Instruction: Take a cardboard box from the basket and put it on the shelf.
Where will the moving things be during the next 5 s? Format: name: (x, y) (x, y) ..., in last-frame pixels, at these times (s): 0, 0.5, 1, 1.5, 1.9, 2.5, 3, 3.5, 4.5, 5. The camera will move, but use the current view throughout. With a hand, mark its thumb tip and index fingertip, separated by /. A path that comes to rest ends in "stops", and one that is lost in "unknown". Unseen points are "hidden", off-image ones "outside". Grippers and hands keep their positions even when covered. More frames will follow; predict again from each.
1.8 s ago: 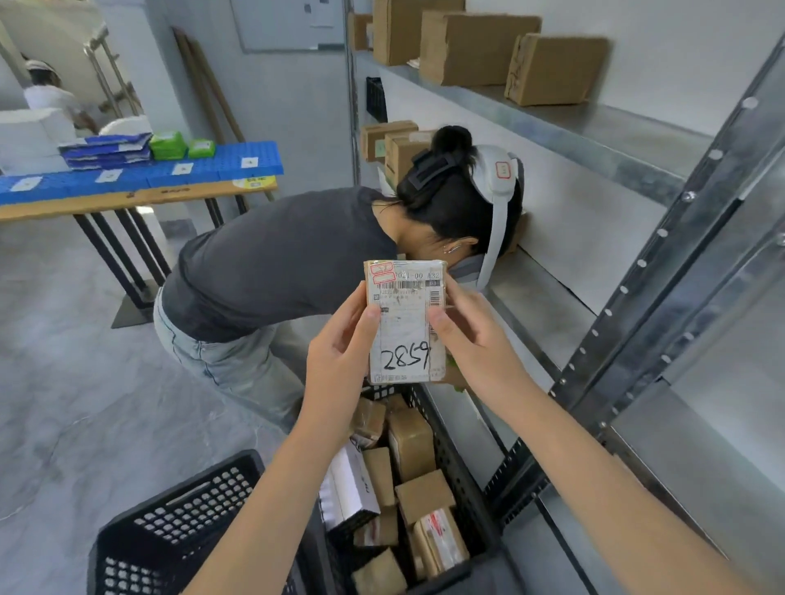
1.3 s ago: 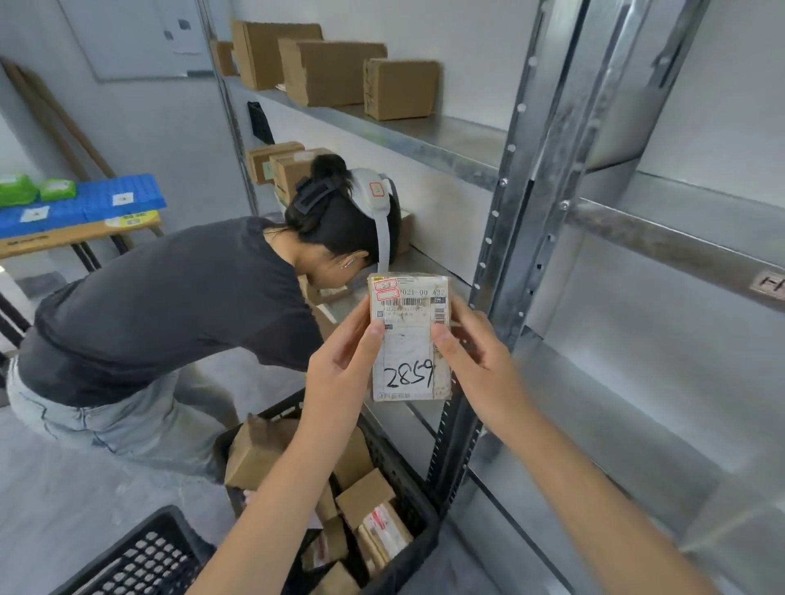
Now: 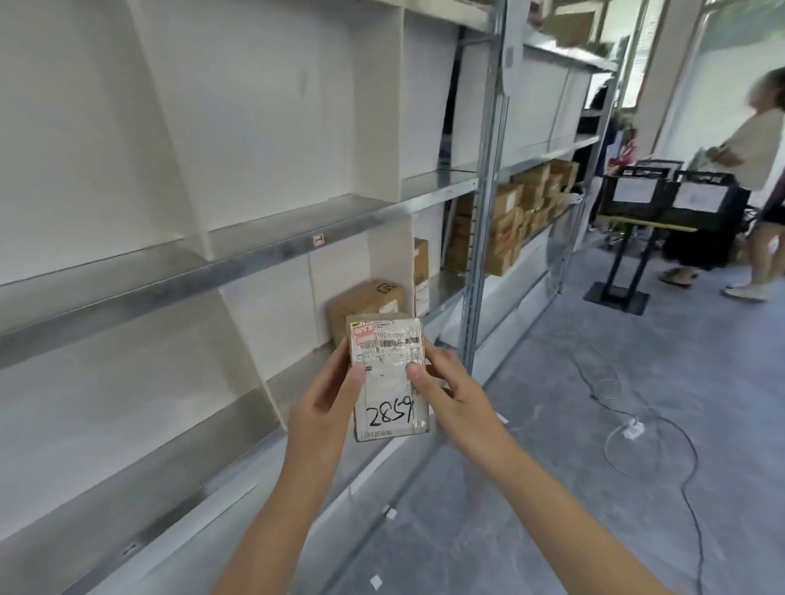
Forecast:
small cardboard box with white label marked 2859: (388, 377) (373, 300) (415, 282) (506, 251) (505, 246) (471, 239) (457, 248) (447, 269) (442, 270) hidden
left hand: (364, 363)/(362, 333) (354, 294)/(350, 274) (400, 278)/(400, 265) (495, 248)/(489, 235) (497, 245)/(487, 234) (472, 245)/(458, 237) (462, 254)/(445, 248) (457, 278)/(444, 271) (449, 298)/(441, 299) (434, 397)/(408, 413)
right hand: (412, 366)/(409, 331) (390, 293)/(391, 272) (421, 284)/(428, 263) (513, 258)/(516, 237) (507, 256)/(510, 233) (475, 251)/(471, 242) (461, 261)/(453, 252) (456, 281)/(446, 272) (465, 299)/(460, 295) (432, 384)/(406, 387)

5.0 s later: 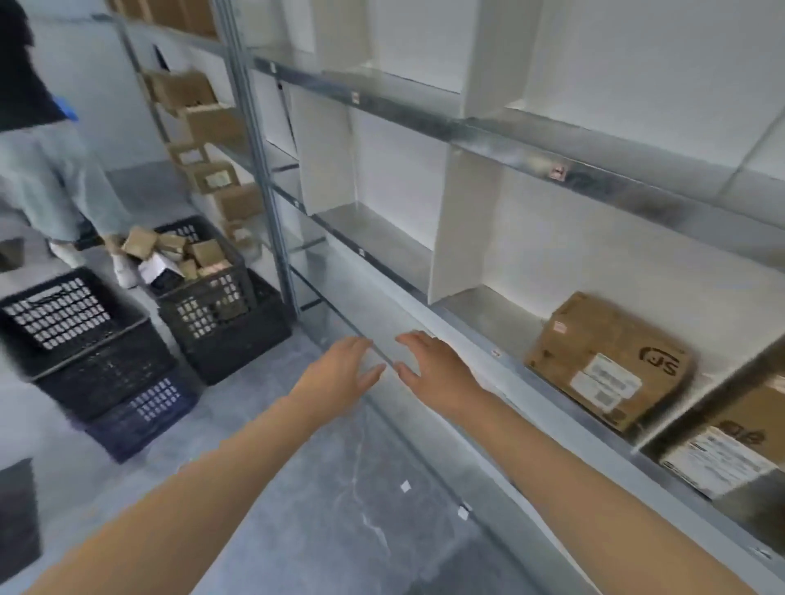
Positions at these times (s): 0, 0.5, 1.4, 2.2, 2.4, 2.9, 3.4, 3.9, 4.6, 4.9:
cardboard box with red-printed tape and 530 D5 044 label: (213, 267) (213, 267) (213, 267) (213, 267) (213, 267) (211, 266) (215, 273) (175, 214) (118, 79) (109, 51)
left hand: (381, 365)/(369, 341) (173, 290)/(153, 266) (169, 191)/(156, 187) (151, 188)/(146, 189) (163, 201)/(160, 202) (197, 256)/(198, 263) (203, 261)/(203, 267) (157, 208)/(162, 203) (118, 96)/(96, 69) (95, 55)/(85, 36)
right hand: (396, 362)/(399, 339) (213, 279)/(216, 252) (208, 191)/(203, 180) (178, 181)/(180, 176) (186, 196)/(190, 194) (207, 251)/(213, 254) (209, 261)/(216, 265) (180, 199)/(185, 206) (136, 81)/(130, 68) (119, 40)/(120, 35)

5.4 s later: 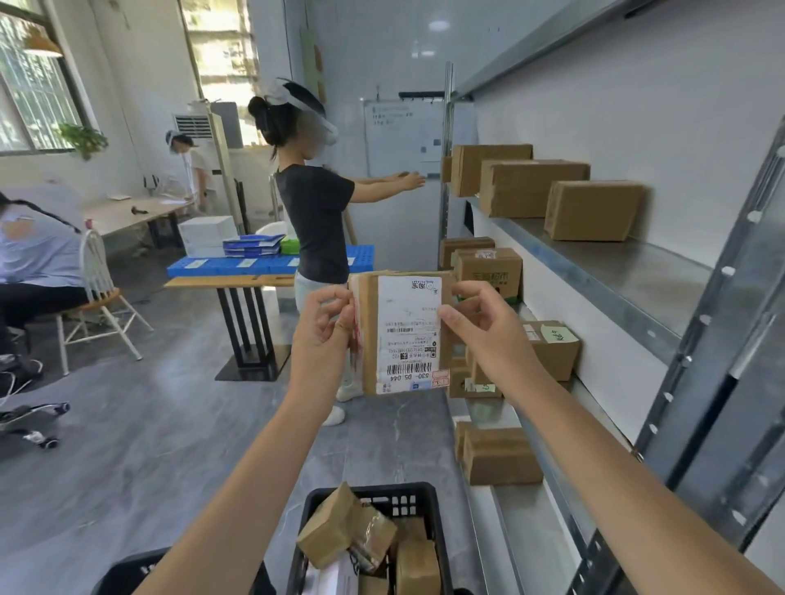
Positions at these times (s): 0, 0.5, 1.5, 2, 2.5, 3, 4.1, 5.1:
cardboard box with red-printed tape and 530 D5 044 label: (401, 332) (414, 326) (425, 324) (433, 330) (437, 335) (435, 343) (450, 345) outside
left hand: (353, 307)/(353, 298) (383, 311)/(367, 293) (379, 316)/(368, 336) (393, 334)/(386, 294) (406, 340)/(385, 342) (399, 344)/(395, 339) (406, 340)/(403, 310) (582, 565)/(601, 482)
right hand: (441, 304)/(444, 291) (458, 319)/(452, 285) (466, 325)/(465, 322) (463, 324)/(471, 298) (458, 327)/(493, 301) (450, 331)/(464, 308) (465, 333)/(492, 298) outside

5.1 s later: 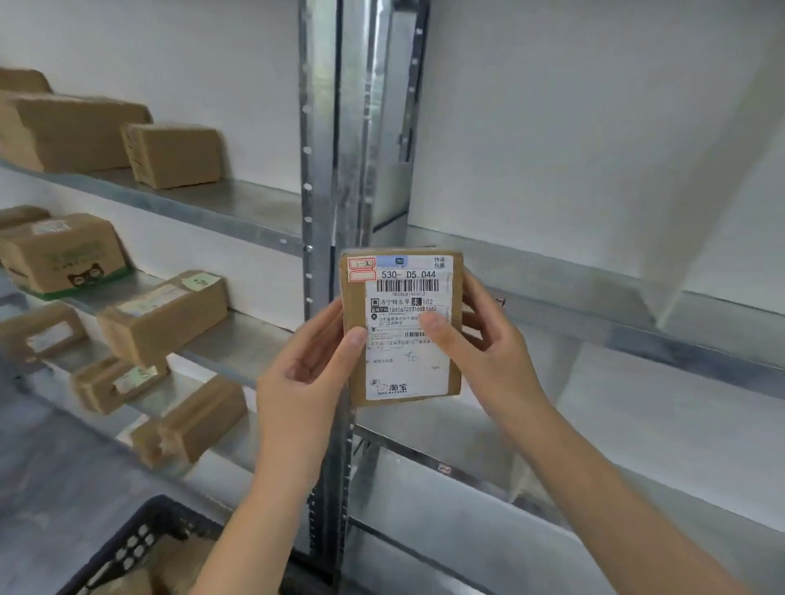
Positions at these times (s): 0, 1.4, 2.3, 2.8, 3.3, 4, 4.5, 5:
cardboard box with red-printed tape and 530 D5 044 label: (402, 325) outside outside outside outside hidden hidden hidden
left hand: (361, 336)/(348, 299) outside outside outside outside/(606, 593) outside outside outside
right hand: (426, 313)/(445, 259) outside outside outside outside/(660, 549) outside (143, 565)/(132, 537) outside/(122, 585)

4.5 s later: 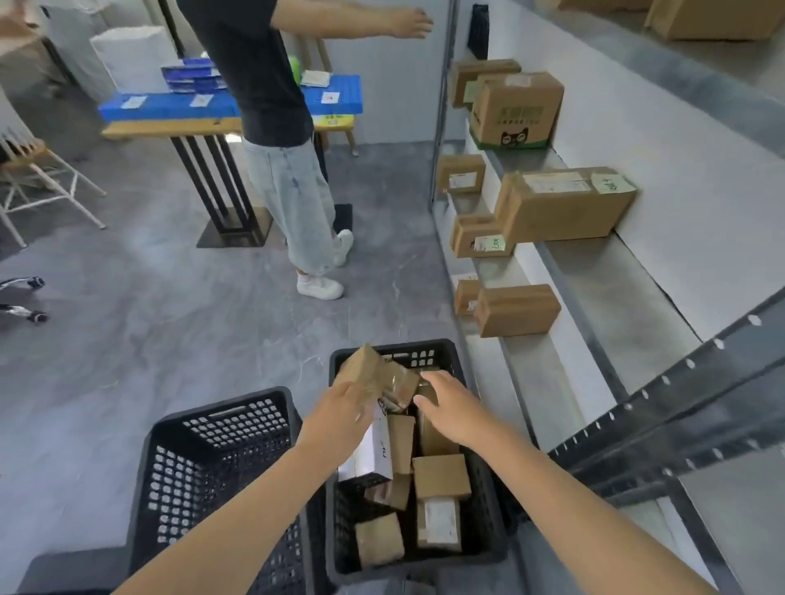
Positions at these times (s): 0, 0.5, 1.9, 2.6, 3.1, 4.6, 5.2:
taped cardboard box with orange-topped 642 H431 label: (359, 372) (358, 377) (399, 261) (421, 175) (421, 181) (422, 156) (424, 149)
left hand: (368, 399)/(366, 390) (357, 398)/(353, 391) (399, 268)/(380, 247) (378, 180)/(356, 147) (376, 166)/(363, 155) (383, 148)/(362, 131) (394, 165)/(381, 132)
right hand: (414, 393)/(419, 366) (393, 389)/(397, 380) (435, 258)/(426, 258) (469, 166)/(481, 142) (470, 160)/(484, 124) (480, 130)/(513, 64) (463, 131)/(522, 56)

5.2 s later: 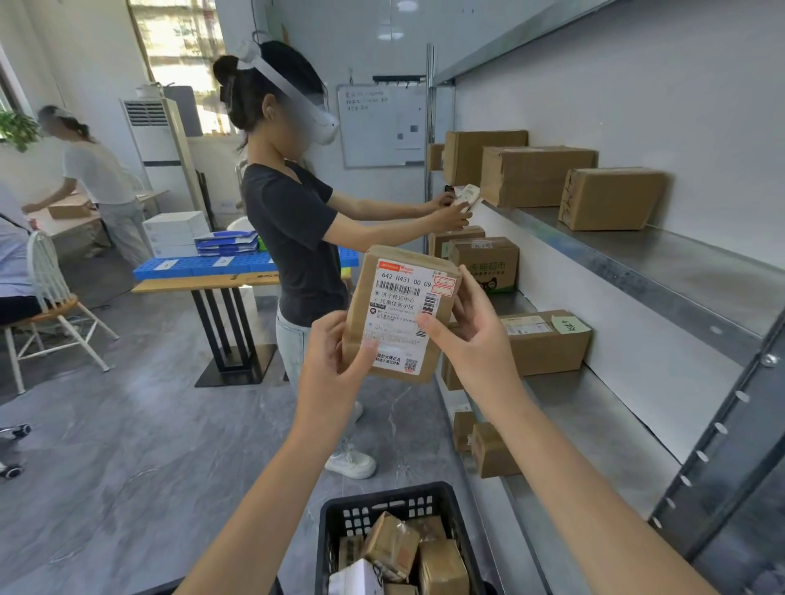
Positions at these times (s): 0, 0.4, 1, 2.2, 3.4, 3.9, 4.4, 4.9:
taped cardboard box with orange-topped 642 H431 label: (401, 314) (396, 322) (468, 317) hidden hidden hidden hidden hidden
left hand: (371, 341)/(362, 318) (367, 329)/(361, 304) (426, 318)/(419, 290) unknown
right hand: (420, 319)/(457, 267) (412, 317)/(445, 261) (499, 312)/(535, 250) unknown

